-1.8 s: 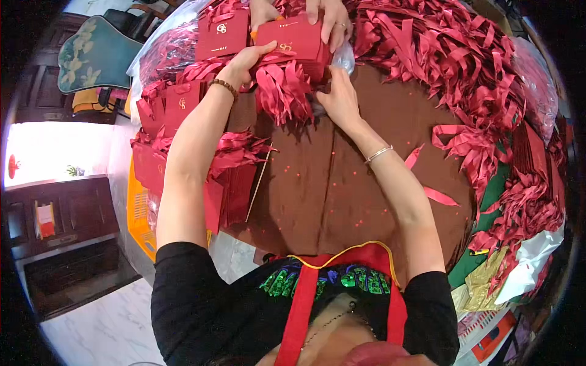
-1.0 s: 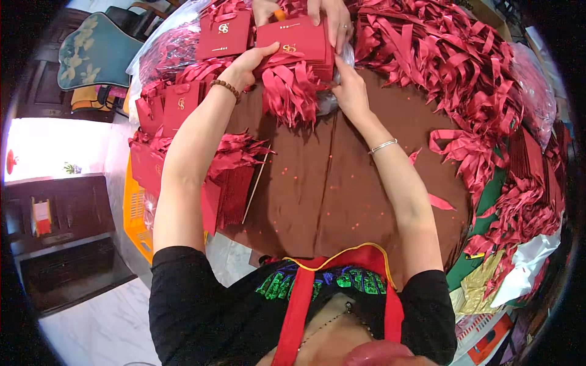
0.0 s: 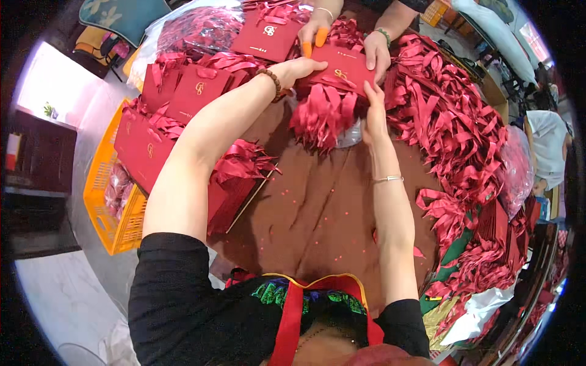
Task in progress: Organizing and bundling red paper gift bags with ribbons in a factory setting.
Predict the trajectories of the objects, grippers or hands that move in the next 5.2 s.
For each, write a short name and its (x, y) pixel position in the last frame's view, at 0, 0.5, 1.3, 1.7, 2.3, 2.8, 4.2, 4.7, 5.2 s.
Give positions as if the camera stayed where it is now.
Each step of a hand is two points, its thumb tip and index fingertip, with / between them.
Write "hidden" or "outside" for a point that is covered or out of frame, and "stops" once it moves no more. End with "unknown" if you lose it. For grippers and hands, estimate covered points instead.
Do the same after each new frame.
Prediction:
stack of red gift bags with ribbons: (337, 78) (336, 78) (341, 76) (326, 74) (309, 173) stops
stack of red gift bags with ribbons: (227, 195) (227, 195) (227, 195) (227, 195) (227, 195) (201, 187) (337, 219) (334, 220) (345, 227)
left hand: (328, 65)/(328, 72) (317, 63)/(316, 67) (328, 60)/(321, 62) (318, 62)/(311, 64) (167, 146)/(172, 128) (189, 192)/(196, 182) (321, 229)/(310, 185) (318, 221)/(312, 181) (313, 256)/(315, 198)
right hand: (364, 82)/(366, 78) (368, 76)/(355, 73) (370, 77)/(354, 72) (355, 79)/(345, 76) (315, 128)/(327, 109) (219, 170)/(235, 134) (403, 208)/(386, 174) (343, 280)/(382, 198) (353, 239)/(379, 196)

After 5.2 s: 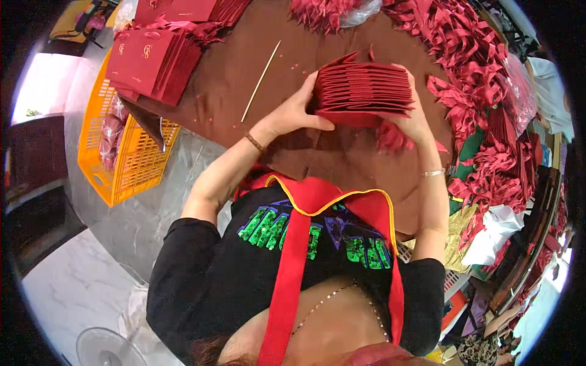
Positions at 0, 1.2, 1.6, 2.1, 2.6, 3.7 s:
stack of red gift bags with ribbons: (363, 93) (364, 94) (364, 94) (364, 94) (364, 96) (386, 109)
left hand: (332, 126)/(327, 69) (325, 76)/(335, 63) (325, 76)/(334, 62) (326, 84)/(334, 61) (325, 94)/(333, 62) (377, 130)/(374, 77)

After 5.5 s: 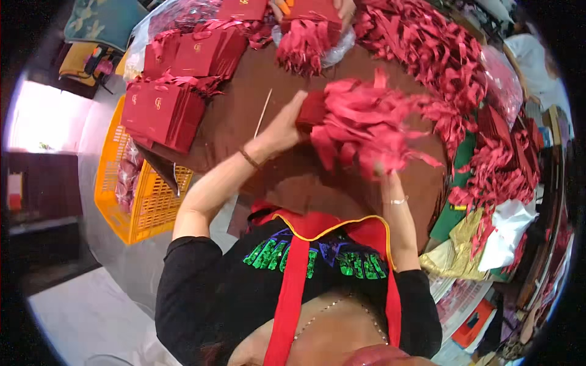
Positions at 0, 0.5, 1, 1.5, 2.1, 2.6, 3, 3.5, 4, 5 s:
stack of red gift bags with ribbons: (348, 119) (335, 142) (325, 30) (308, 3) (299, 9) (296, 1) (300, 1) outside outside (317, 13)
left hand: (320, 128)/(317, 102) (313, 133)/(307, 116) (322, 13)/(322, 13) outside outside outside outside outside outside (306, 2)/(306, 6)
right hand: (376, 125)/(351, 121) (368, 121)/(354, 119) (355, 17)/(347, 19) outside outside outside/(327, 3) (334, 9)/(334, 3) (332, 14)/(330, 10) (324, 37)/(329, 23) (333, 45)/(337, 35)

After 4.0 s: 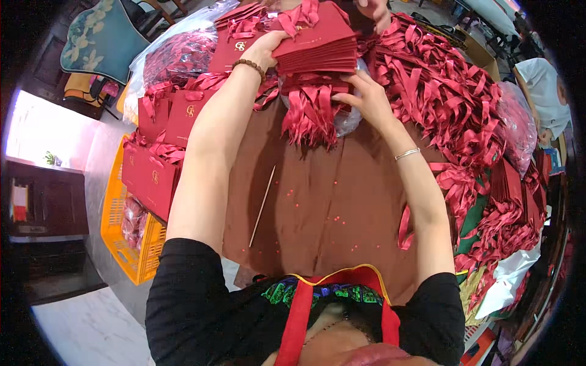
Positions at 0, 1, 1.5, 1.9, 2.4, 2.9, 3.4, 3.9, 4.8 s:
stack of red gift bags with ribbons: (315, 40) (332, 61) (320, 62) (317, 60) (323, 62) (320, 64) (322, 66) (322, 62) (327, 61)
left hand: (294, 30)/(301, 34) (319, 45)/(318, 48) (315, 51)/(303, 52) (307, 49)/(297, 46) (302, 44)/(309, 48) (300, 44)/(307, 48) (296, 46)/(308, 51) (277, 42)/(297, 46) (337, 20)/(343, 10)
right hand: (338, 96)/(346, 77) (349, 104)/(354, 91) (346, 102)/(349, 90) (366, 65)/(365, 58) (358, 64)/(361, 55) (338, 96)/(354, 60) (345, 100)/(353, 63) (346, 95)/(354, 65) (328, 96)/(328, 73)

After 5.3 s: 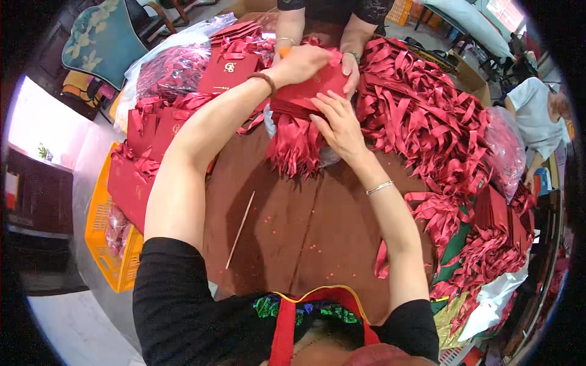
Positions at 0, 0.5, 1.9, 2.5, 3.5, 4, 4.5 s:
stack of red gift bags with ribbons: (309, 86) (318, 85) (324, 74) (310, 99) stops
stack of red gift bags with ribbons: (135, 196) (135, 196) (135, 196) (157, 190) (168, 234) (309, 242) (307, 240)
left hand: (327, 63)/(331, 60) (300, 77)/(301, 79) (314, 77)/(297, 74) (149, 172)/(141, 165) (175, 224)/(177, 194) (293, 242)/(291, 196) (290, 224)/(288, 201)
right hand: (318, 118)/(318, 100) (367, 90)/(358, 86) (351, 93)/(353, 81) (181, 189)/(186, 188) (201, 226)/(201, 193) (332, 240)/(330, 212) (334, 240)/(333, 221)

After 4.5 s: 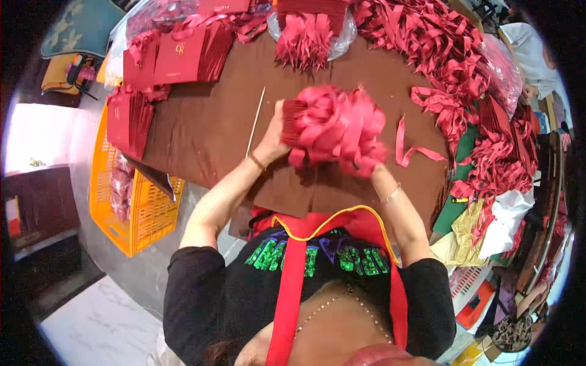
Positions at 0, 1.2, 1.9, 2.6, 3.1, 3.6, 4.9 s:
stack of red gift bags with ribbons: (325, 128) (339, 110) (349, 105) (342, 105) (327, 117) (322, 104) (345, 101)
left hand: (303, 121)/(296, 104) (328, 135)/(315, 89) (332, 131)/(319, 88) (319, 89)/(336, 74) (318, 114)/(333, 82) (311, 127)/(303, 77) (319, 122)/(293, 86)
right hand: (349, 134)/(345, 118) (322, 152)/(326, 105) (310, 158)/(306, 105) (350, 119)/(373, 63) (333, 120)/(341, 58) (334, 122)/(333, 88) (345, 126)/(354, 101)

